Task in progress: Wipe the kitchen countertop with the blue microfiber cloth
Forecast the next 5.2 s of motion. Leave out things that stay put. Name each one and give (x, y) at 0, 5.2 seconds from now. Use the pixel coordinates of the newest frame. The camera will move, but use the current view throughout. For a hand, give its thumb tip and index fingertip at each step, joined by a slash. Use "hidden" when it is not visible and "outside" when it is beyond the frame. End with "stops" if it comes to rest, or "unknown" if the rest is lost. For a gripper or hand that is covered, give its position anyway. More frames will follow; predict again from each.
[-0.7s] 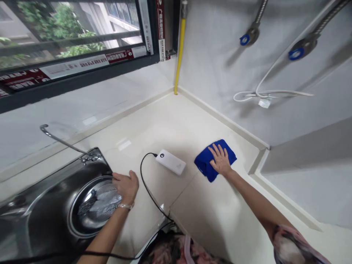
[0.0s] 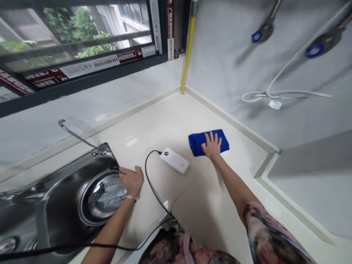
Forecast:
blue microfiber cloth: (208, 142) (252, 204)
right hand: (204, 143)/(207, 134) (241, 200)/(259, 193)

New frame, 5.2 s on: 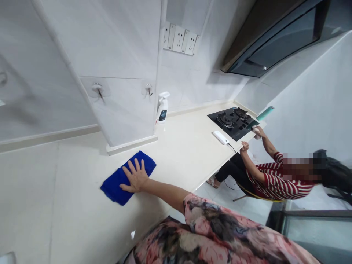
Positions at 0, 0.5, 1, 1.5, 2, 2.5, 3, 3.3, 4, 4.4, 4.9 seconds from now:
blue microfiber cloth: (128, 177) (147, 193) (101, 186) (46, 195) (11, 200) (71, 192) outside outside hidden outside outside
right hand: (119, 187)/(124, 167) (141, 202)/(133, 186) (97, 194)/(82, 188) (29, 212)/(22, 195) outside (72, 198)/(56, 195) outside outside unknown

